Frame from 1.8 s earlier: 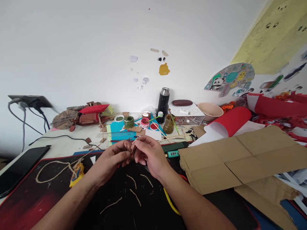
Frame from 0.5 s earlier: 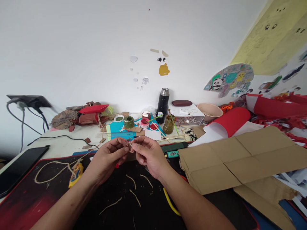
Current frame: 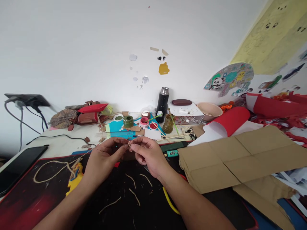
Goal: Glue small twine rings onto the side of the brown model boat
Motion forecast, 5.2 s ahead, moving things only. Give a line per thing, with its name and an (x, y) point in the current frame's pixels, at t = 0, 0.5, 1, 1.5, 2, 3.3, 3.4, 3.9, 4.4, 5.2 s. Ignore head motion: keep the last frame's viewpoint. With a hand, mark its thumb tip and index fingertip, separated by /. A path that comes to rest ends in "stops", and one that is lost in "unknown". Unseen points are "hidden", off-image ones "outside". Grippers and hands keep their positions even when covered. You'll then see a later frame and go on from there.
left hand: (130, 145)/(127, 145) (134, 148)/(132, 145) (134, 149)/(132, 146) (132, 148)/(127, 146) (128, 144)/(126, 143) (127, 146)/(125, 151) (127, 146)/(125, 152) (128, 148)/(125, 153) (132, 150)/(128, 147) (127, 146)/(125, 146)

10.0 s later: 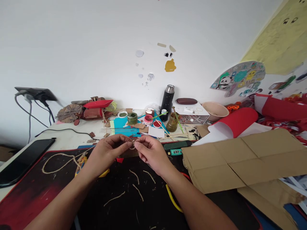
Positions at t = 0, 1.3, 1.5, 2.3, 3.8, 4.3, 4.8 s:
small twine ring: (132, 146) (132, 147) (131, 147) (130, 149) (131, 147) (116, 135) (96, 128)
yellow hot glue gun: (104, 173) (104, 173) (104, 173) (104, 173) (104, 173) (104, 173) (86, 175)
left hand: (134, 142)/(130, 146) (134, 145)/(132, 143) (134, 146)/(132, 144) (133, 145)/(131, 147) (133, 142)/(130, 146) (119, 132)/(115, 137) (96, 127)/(95, 130)
right hand: (132, 142)/(135, 145) (133, 144)/(136, 147) (133, 145)/(135, 148) (131, 146)/(134, 149) (130, 144)/(134, 148) (121, 152)/(125, 156) (87, 188)/(91, 172)

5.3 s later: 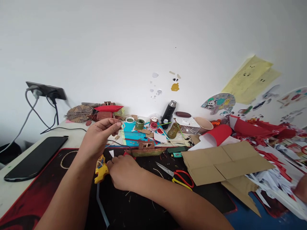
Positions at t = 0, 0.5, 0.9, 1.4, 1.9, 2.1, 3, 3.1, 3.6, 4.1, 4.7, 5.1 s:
small twine ring: (122, 125) (98, 118) (91, 116) (112, 124) (138, 152) (148, 163) (147, 143) (146, 144) (140, 138) (132, 136) (136, 140) (136, 141)
yellow hot glue gun: (101, 170) (102, 161) (116, 149) (139, 134) (157, 162) (152, 173) (145, 174) (145, 171) (153, 153) (153, 146) stops
left hand: (124, 124)/(120, 126) (100, 117)/(96, 117) (94, 114)/(88, 116) (115, 123)/(110, 126) (142, 149)/(138, 151) (153, 164)/(150, 164) (151, 142)/(145, 142) (151, 142)/(145, 143) (145, 135)/(139, 138) (136, 132)/(130, 137) (138, 137)/(133, 140) (139, 138)/(133, 140)
right hand: (110, 175)/(110, 167) (107, 171)/(105, 164) (116, 158)/(117, 158) (140, 138)/(138, 144) (162, 169)/(151, 175) (160, 181)/(147, 187) (156, 174)/(140, 184) (156, 171)/(141, 181) (163, 151)/(151, 162) (157, 143)/(148, 154) (155, 144)/(150, 157) (156, 144)/(151, 157)

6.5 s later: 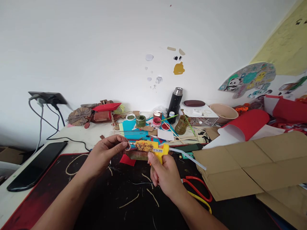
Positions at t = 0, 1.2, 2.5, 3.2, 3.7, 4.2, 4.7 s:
small twine ring: (128, 146) (128, 146) (127, 146) (126, 145) (103, 131) (111, 136) (122, 143)
yellow hot glue gun: (153, 149) (154, 149) (154, 149) (153, 149) (121, 183) (102, 205) (103, 203)
left hand: (129, 143)/(126, 144) (129, 142)/(126, 146) (129, 142)/(126, 145) (128, 141)/(125, 144) (105, 128)/(101, 132) (113, 133)/(110, 137) (124, 140)/(120, 144)
right hand: (148, 151)/(149, 165) (148, 151)/(150, 166) (148, 151)/(151, 167) (148, 150)/(150, 166) (119, 194)/(125, 187) (104, 218)/(113, 193) (130, 147)/(131, 144)

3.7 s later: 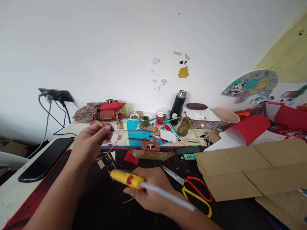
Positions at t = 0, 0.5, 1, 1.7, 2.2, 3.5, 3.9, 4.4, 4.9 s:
small twine ring: (112, 128) (119, 133) (129, 141) (136, 147) (135, 148) (139, 151) (139, 152) stops
yellow hot glue gun: (127, 179) (107, 199) (109, 197) stops
left hand: (114, 126)/(109, 129) (121, 131)/(118, 135) (131, 138)/(127, 142) (138, 145)/(134, 149) (137, 145)/(134, 147) (139, 148)/(138, 151) (139, 148)/(139, 149) (139, 149)/(139, 148) (138, 150)/(139, 151)
right hand: (124, 189)/(129, 184) (109, 211)/(117, 189) (136, 145)/(137, 142) (136, 150)/(136, 145) (139, 149)/(137, 146) (139, 147)/(140, 151) (139, 148)/(141, 151) stops

